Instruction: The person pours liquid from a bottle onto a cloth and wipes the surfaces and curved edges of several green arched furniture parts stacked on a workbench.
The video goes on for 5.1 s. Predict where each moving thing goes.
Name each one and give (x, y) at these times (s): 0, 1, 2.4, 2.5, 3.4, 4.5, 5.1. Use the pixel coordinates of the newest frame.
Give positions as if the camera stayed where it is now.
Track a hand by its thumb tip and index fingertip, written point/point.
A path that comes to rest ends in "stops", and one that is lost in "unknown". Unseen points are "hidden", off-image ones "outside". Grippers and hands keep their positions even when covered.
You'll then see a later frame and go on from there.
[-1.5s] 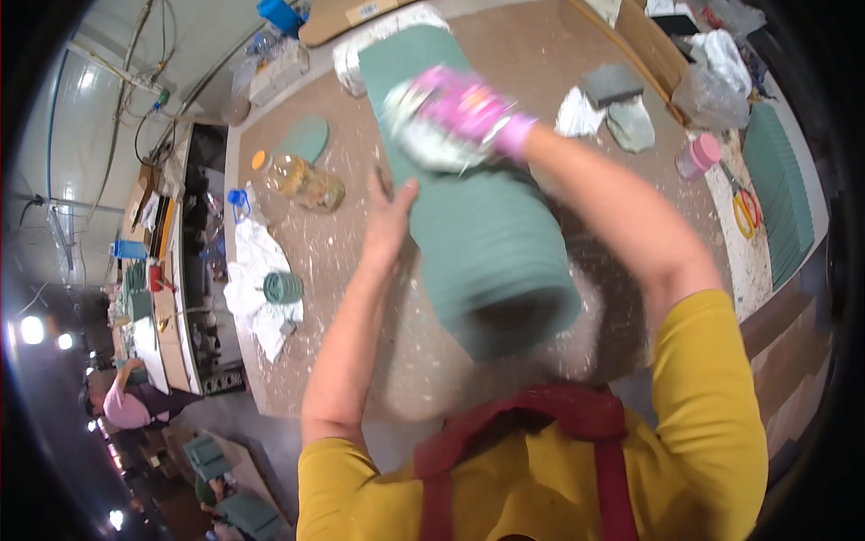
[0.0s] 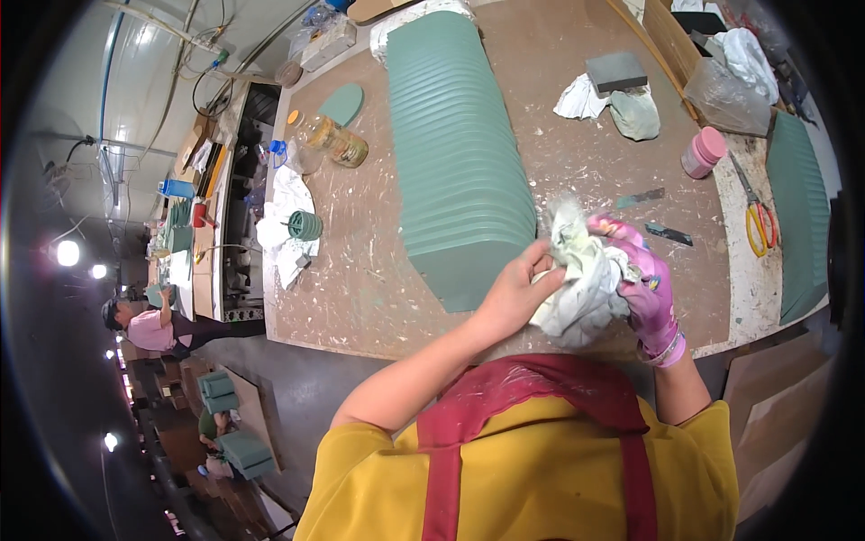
stained pale green wiping cloth: (581, 281) (592, 257) stops
small gray-green sanding pad: (303, 261) (303, 261) (549, 119) (543, 118) (512, 111) (538, 93) (510, 82)
left hand: (565, 273)/(556, 249) (290, 278)/(294, 279) (447, 134)/(450, 122) (448, 136)/(451, 122) (440, 138)/(454, 131) stops
right hand: (611, 275)/(595, 244) (663, 242)/(682, 193) (528, 126)/(536, 98) (524, 128)/(528, 101) (477, 121)/(482, 97) (519, 98)/(522, 77) (496, 87)/(488, 71)

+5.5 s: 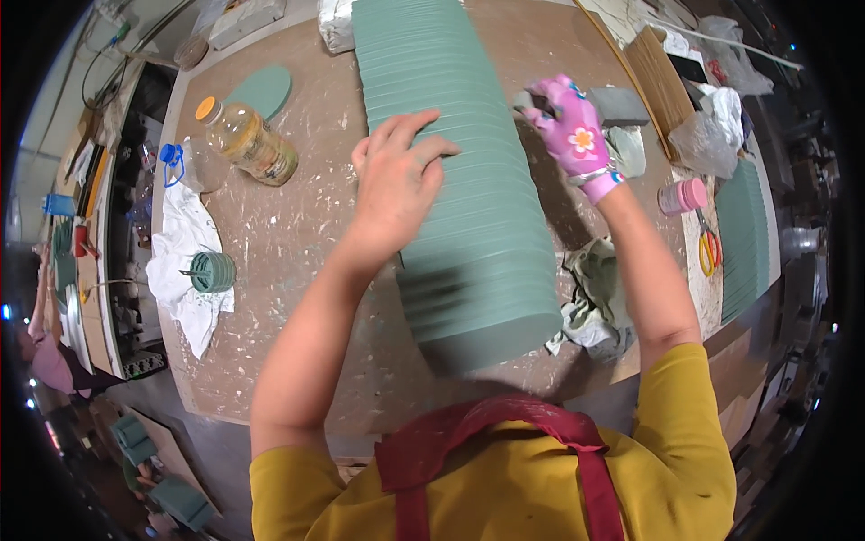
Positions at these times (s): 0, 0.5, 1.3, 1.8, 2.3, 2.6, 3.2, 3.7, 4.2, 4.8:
small gray-green sanding pad: (523, 101) (580, 161) (517, 125) (496, 105) (498, 117) (520, 118) (528, 140) (476, 120) (547, 172) (225, 336)
left hand: (430, 164)/(449, 153) (411, 152)/(425, 142) (411, 155)/(417, 147) (420, 154)/(422, 146) (418, 155)/(422, 147) (411, 159)/(417, 149) (411, 157)/(415, 147) (412, 155)/(417, 146) (414, 161)/(420, 143) (233, 350)/(232, 341)
right hand: (528, 107)/(534, 91) (588, 171)/(586, 144) (520, 135)/(522, 108) (502, 114)/(500, 94) (498, 131)/(503, 101) (526, 128)/(525, 109) (532, 153)/(525, 145) (486, 130)/(485, 111) (567, 186)/(550, 156) (568, 301)/(597, 241)

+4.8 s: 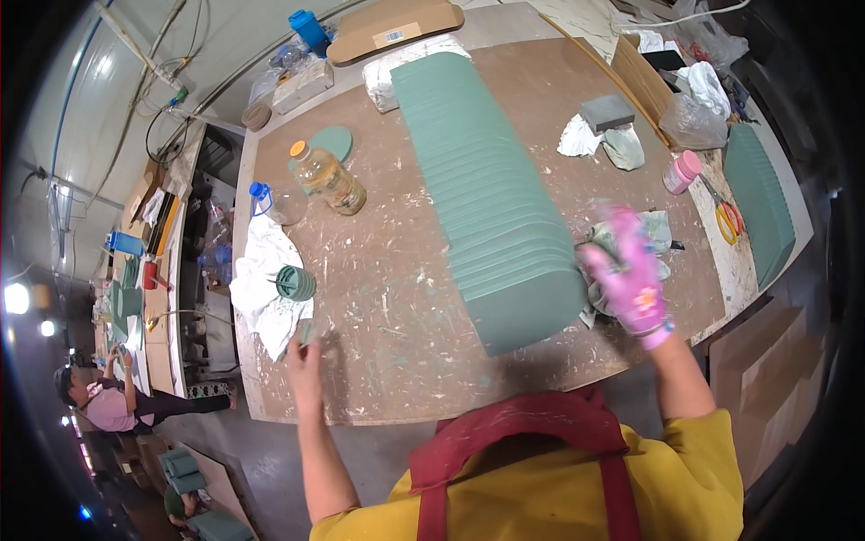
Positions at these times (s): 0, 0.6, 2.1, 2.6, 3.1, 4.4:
stained pale green wiping cloth: (622, 257) (635, 209) (547, 169) (533, 157) (545, 167) (516, 141)
left hand: (314, 342)/(312, 337) (346, 312)/(333, 299) (465, 146)/(462, 122) (465, 147)/(462, 124) (463, 142)/(463, 121) (460, 141)/(459, 119)
right hand: (586, 257)/(598, 206) (655, 216)/(665, 193) (543, 167)/(539, 154) (527, 150)/(524, 132) (539, 172)/(540, 157) (504, 161)/(503, 136)

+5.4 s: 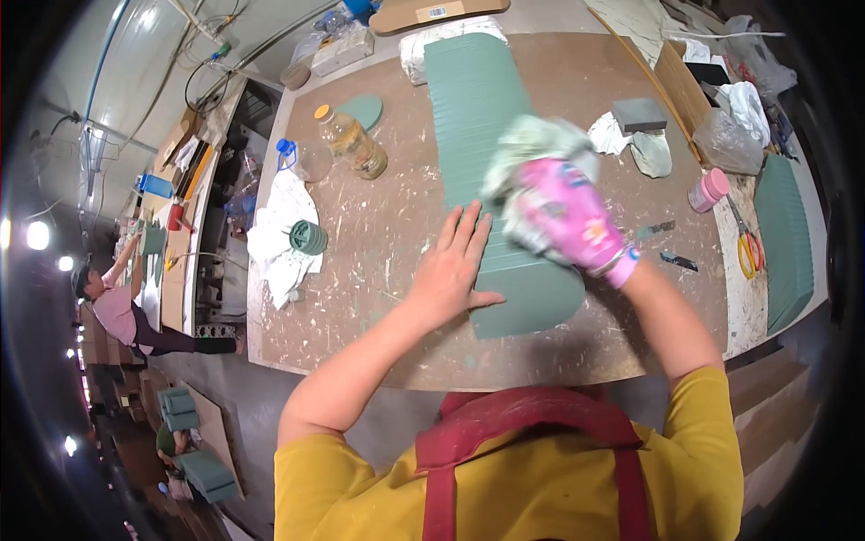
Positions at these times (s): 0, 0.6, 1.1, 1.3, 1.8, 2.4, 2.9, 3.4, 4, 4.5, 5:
stained pale green wiping cloth: (530, 169) (614, 239) (631, 230) (553, 229) (622, 195) (622, 184) (622, 184) (622, 184) (620, 181) (610, 170) (623, 170)
left hand: (497, 299)/(485, 217) (496, 286)/(480, 204) (499, 302)/(449, 250) (509, 291)/(456, 243) (510, 293)/(459, 241) (504, 300)/(469, 255) (494, 301)/(471, 263) (493, 294)/(462, 254) (370, 196)/(374, 194) (552, 164)/(558, 157) (508, 133)/(500, 113)
right hand: (528, 226)/(521, 199) (632, 234)/(630, 222) (652, 231)/(649, 215) (552, 255)/(555, 228) (645, 199)/(656, 180) (554, 273)/(589, 225) (547, 279)/(580, 231) (568, 263)/(592, 215) (649, 183)/(664, 155) (639, 155)/(631, 133) (672, 134)/(662, 116)

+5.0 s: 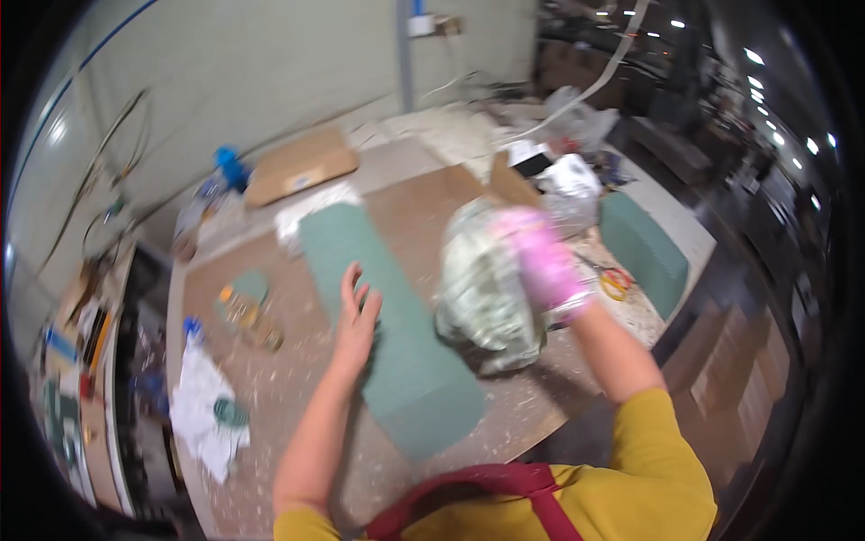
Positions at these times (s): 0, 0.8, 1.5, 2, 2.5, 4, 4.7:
stained pale green wiping cloth: (484, 287) (424, 323) (469, 312) (457, 333) (466, 349) (480, 345) (486, 341)
orange-capped bottle of yellowish liquid: (251, 319) (251, 319) (374, 340) (354, 354) (388, 349) (393, 357) (403, 373)
left hand: (388, 287)/(377, 269) (277, 320)/(257, 313) (369, 371)/(342, 323) (345, 361)/(368, 324) (365, 350)/(393, 320) (381, 361)/(404, 335) (384, 380)/(410, 352)
right hand: (514, 245)/(504, 234) (457, 290)/(433, 291) (479, 314)/(467, 295) (488, 309)/(457, 304) (491, 324)/(462, 318) (511, 320)/(485, 313) (520, 316)/(498, 311)

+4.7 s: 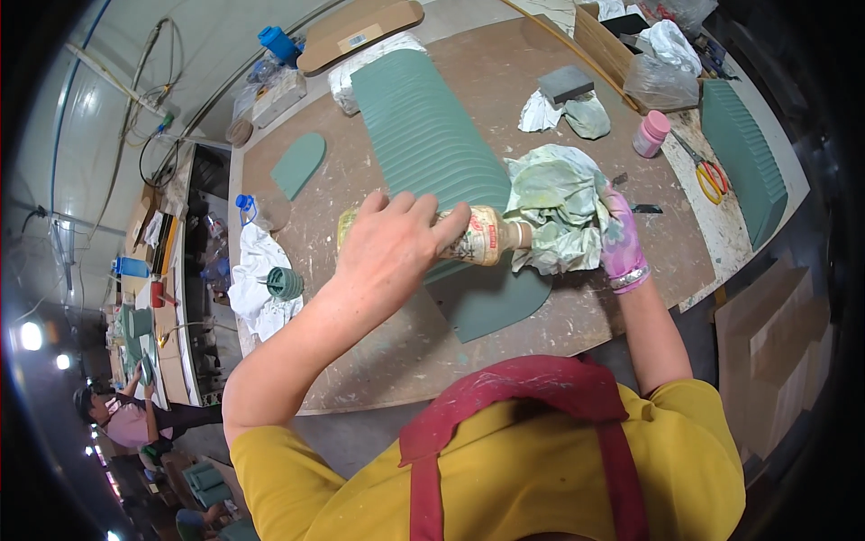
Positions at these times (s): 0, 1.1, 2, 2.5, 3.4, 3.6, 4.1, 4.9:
stained pale green wiping cloth: (557, 208) (618, 169) (510, 219) (559, 267) (548, 245) (566, 253) (537, 260) (560, 274)
orange-capped bottle of yellowish liquid: (446, 234) (295, 202) stops
small bunch of green arched panels: (493, 298) (493, 298) (493, 298) (490, 291) (503, 296) (510, 294) (499, 301) (518, 305)
left hand: (429, 244)/(459, 210) (303, 207)/(278, 206) (467, 301)/(422, 257) (470, 303)/(447, 255) (488, 329)/(480, 283) (488, 327)/(477, 280) (481, 333)/(476, 284) (486, 334)/(481, 288)
right hand: (598, 184)/(573, 174) (663, 151)/(642, 136) (523, 259)/(513, 239) (564, 235)/(552, 225) (543, 284)/(543, 256) (558, 275)/(556, 252) (527, 297)/(530, 279) (544, 275)/(541, 255)

